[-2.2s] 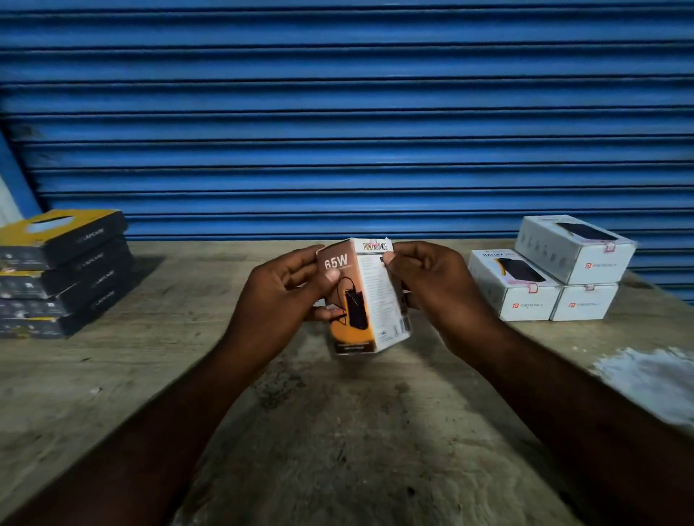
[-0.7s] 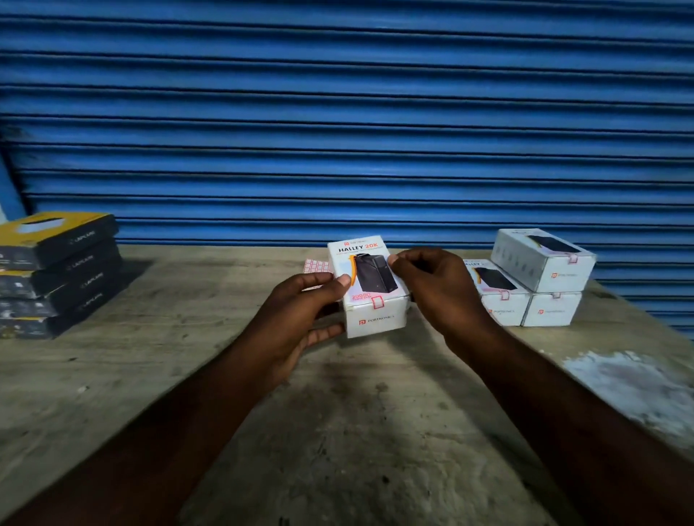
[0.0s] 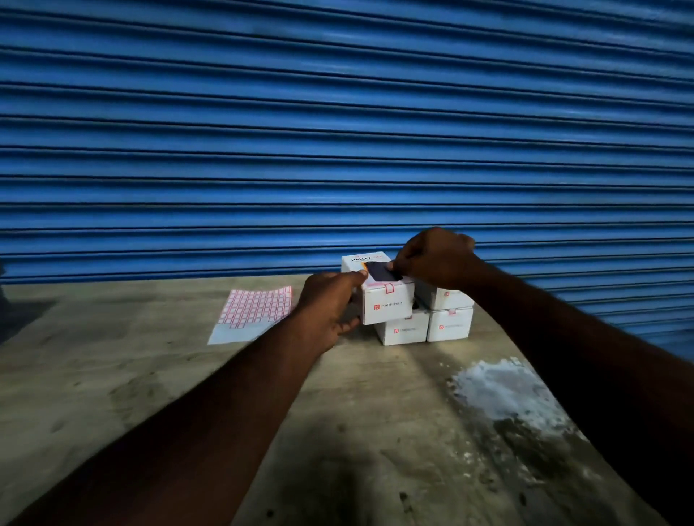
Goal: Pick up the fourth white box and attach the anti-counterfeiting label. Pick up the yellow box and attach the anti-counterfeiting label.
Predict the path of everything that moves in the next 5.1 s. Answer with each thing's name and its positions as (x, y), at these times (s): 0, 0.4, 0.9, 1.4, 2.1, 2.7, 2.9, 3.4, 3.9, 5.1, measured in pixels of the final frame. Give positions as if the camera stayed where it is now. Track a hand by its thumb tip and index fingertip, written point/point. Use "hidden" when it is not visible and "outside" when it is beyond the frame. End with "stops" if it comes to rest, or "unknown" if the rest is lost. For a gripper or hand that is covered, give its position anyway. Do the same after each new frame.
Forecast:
white power bank box: (378, 289) (391, 282) (397, 289) (399, 287) (406, 286) stops
yellow and grey box: outside outside outside outside outside outside outside outside (116, 290) (230, 327)
left hand: (367, 273)/(366, 279) (383, 268)/(383, 270) (388, 265)/(384, 270) (392, 263)/(385, 258) (198, 321)/(202, 309) outside outside outside (88, 267)/(68, 241) (209, 280)/(199, 268)
right hand: (387, 258)/(400, 265) (404, 260)/(410, 262) (409, 263)/(409, 262) (422, 291)/(413, 263) (236, 310)/(231, 310) outside outside outside (129, 236)/(134, 247) (239, 290)/(233, 272)

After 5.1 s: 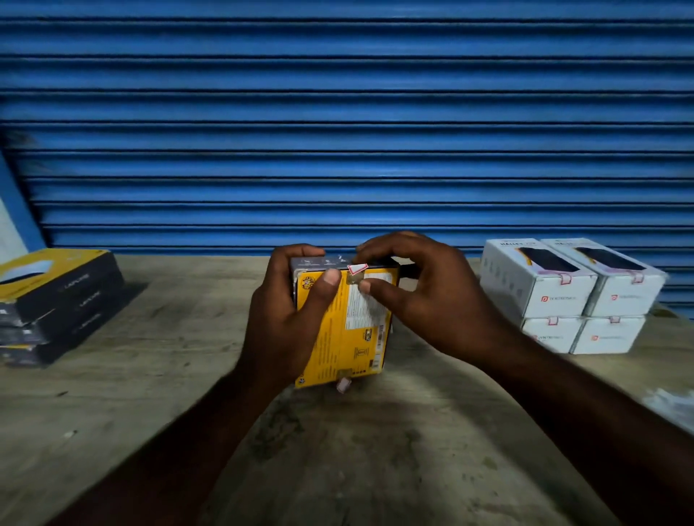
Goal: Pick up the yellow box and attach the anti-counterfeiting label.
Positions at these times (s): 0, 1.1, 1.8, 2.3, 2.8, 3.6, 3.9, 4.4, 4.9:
yellow and grey box: (343, 321) (345, 326) (352, 341) (352, 343) (354, 338) stops
small red-and-white label: (358, 268) (354, 265) (363, 268) (367, 268) (369, 263) (372, 254) (374, 252) (378, 249) (365, 267)
small red-and-white label: (344, 385) (349, 398) (350, 421) (347, 422) (349, 415) stops
left hand: (334, 269)/(319, 254) (325, 262)/(322, 249) (333, 264)/(339, 265) (338, 265)/(343, 267) (341, 269)/(340, 263) (335, 266)/(334, 260) stops
right hand: (362, 282)/(356, 259) (373, 265)/(363, 253) (376, 270)/(374, 259) (381, 263)/(378, 263) (369, 272)/(367, 263) (370, 261)/(364, 232) (375, 246)/(369, 232) (383, 240)/(373, 229) (370, 260)/(363, 262)

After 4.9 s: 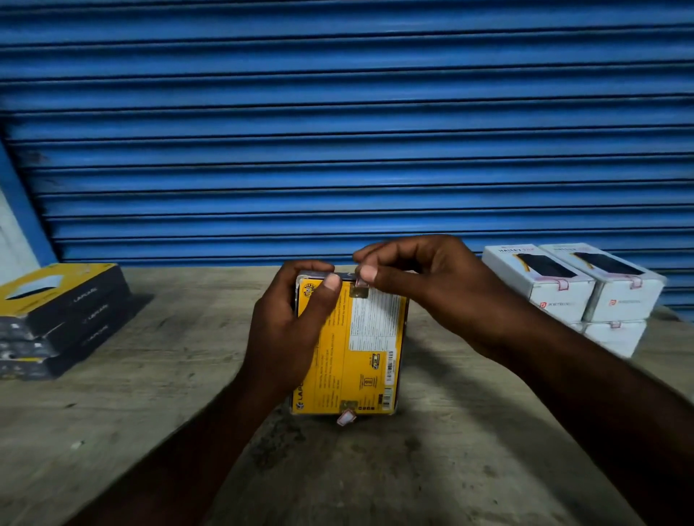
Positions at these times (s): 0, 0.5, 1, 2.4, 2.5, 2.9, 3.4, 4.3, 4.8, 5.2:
yellow and grey box: (349, 344) (350, 345) (351, 345) (352, 336) (353, 332) (358, 330) (349, 329) (348, 307) (354, 293) (359, 294)
small red-and-white label: (361, 278) (363, 282) (358, 283) (361, 281) (363, 284) (373, 297) (360, 290) (352, 277) (357, 282) (357, 282)
small red-and-white label: (346, 419) (348, 420) (353, 420) (352, 404) (352, 400) (343, 394) (345, 394) (357, 365) (363, 368) (367, 371)
left hand: (328, 276)/(329, 270) (330, 276)/(331, 271) (336, 277)/(328, 266) (331, 281)/(333, 275) (332, 284)/(333, 280) (337, 290)/(339, 273) (330, 284)/(323, 276) (331, 292)/(314, 255) (351, 280)/(327, 233) (334, 289)/(324, 243)
right hand: (366, 270)/(359, 273) (363, 278)/(355, 278) (360, 283)/(355, 279) (358, 282)/(356, 254) (361, 288)/(358, 257) (368, 289)/(364, 291) (360, 266)/(354, 286) (350, 283)/(371, 254) (372, 309)/(376, 249) (360, 281)/(380, 261)

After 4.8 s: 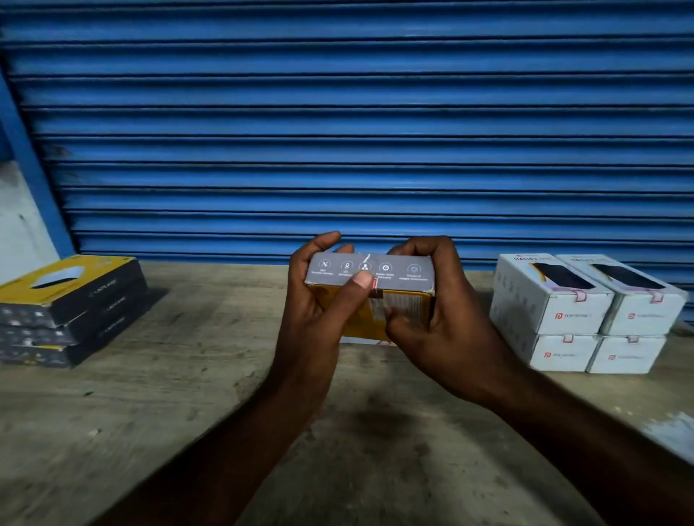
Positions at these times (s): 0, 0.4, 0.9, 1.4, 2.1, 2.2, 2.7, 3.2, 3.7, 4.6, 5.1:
yellow and grey box: (371, 296) (376, 298) (385, 317) (344, 291) (382, 331) (381, 335) (373, 322) (381, 335) (379, 340) stops
small red-and-white label: (374, 285) (375, 285) (398, 283) (320, 233) (333, 307) (335, 319) (347, 383) (380, 399) (380, 406) (371, 411) (371, 407)
small red-and-white label: (378, 371) (381, 374) (385, 376) (386, 353) (385, 303) (385, 296) (385, 258) (379, 267) (385, 267) (381, 277) (381, 277)
left hand: (369, 283)/(346, 236) (352, 292)/(343, 245) (389, 308)/(350, 234) (329, 264)/(305, 253) (385, 312)/(372, 257) (387, 320)/(373, 260) (354, 282)/(340, 242) (367, 287)/(361, 266) (362, 285)/(357, 265) stops
right hand: (388, 313)/(394, 254) (379, 284)/(399, 265) (410, 252)/(409, 259) (375, 307)/(388, 276) (374, 300)/(401, 255) (370, 303)/(398, 254) (385, 293)/(400, 259) (389, 270)/(381, 261) (391, 263)/(384, 265) (382, 281)/(383, 278) (385, 281)/(384, 272)

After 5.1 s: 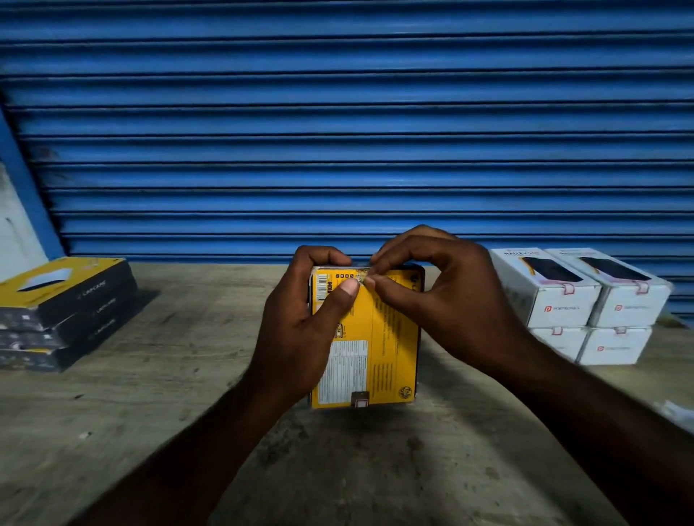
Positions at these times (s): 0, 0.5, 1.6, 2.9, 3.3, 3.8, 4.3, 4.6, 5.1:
yellow and grey box: (365, 336) (364, 335) (373, 342) (375, 327) (370, 327) (356, 334) (362, 331) (367, 317) (364, 308)
small red-and-white label: (370, 272) (370, 274) (385, 282) (388, 288) (380, 288) (355, 280) (360, 280) (366, 287) (367, 291)
left hand: (350, 277)/(347, 264) (354, 282)/(356, 270) (366, 293)/(369, 275) (364, 295)/(356, 275) (362, 297)/(353, 275) (353, 278)/(325, 264) (357, 271)/(332, 260) (356, 287)/(336, 252) (354, 284)/(335, 258)
right hand: (374, 277)/(373, 268) (375, 279)/(373, 273) (383, 290)/(384, 280) (394, 262)/(388, 254) (383, 265)/(388, 254) (362, 287)/(375, 249) (381, 293)/(383, 252) (391, 280)/(397, 241) (396, 272)/(393, 253)

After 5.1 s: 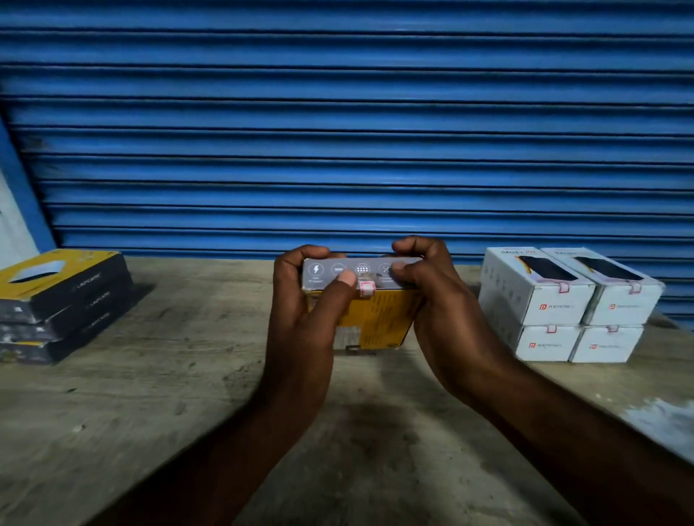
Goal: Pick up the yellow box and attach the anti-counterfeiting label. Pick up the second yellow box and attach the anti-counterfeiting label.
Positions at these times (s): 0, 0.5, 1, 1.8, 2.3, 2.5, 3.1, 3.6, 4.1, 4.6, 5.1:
yellow and grey box: (363, 304) (366, 323) (367, 336) (384, 317) (432, 292) (433, 317) (444, 319) (446, 319) (461, 313) stops
yellow and grey box: (53, 282) (53, 282) (53, 282) (53, 282) (53, 282) (53, 282) (53, 282) (53, 282) (53, 282) (53, 282) outside
small red-and-white label: (362, 386) (364, 383) (367, 405) (389, 382) hidden hidden hidden hidden hidden hidden hidden
small red-and-white label: (367, 286) (362, 282) (366, 274) (377, 260) (442, 310) (449, 335) hidden hidden hidden hidden hidden
left hand: (354, 279)/(335, 253) (336, 264)/(336, 251) (366, 264)/(333, 242) (349, 282)/(351, 281) (392, 330)/(401, 291) (406, 329)/(406, 301) (458, 353)/(450, 323) (459, 355)/(438, 306) (324, 342)/(344, 310) (21, 327)/(15, 302) outside
right hand: (396, 268)/(392, 249) (363, 273)/(387, 248) (376, 283)/(393, 244) (404, 258)/(393, 256) (466, 319)/(474, 276) (478, 345)/(485, 308) (513, 351)/(497, 329) (512, 356)/(493, 333) (380, 326)/(376, 318) (116, 338)/(125, 314) (37, 322)/(54, 274)

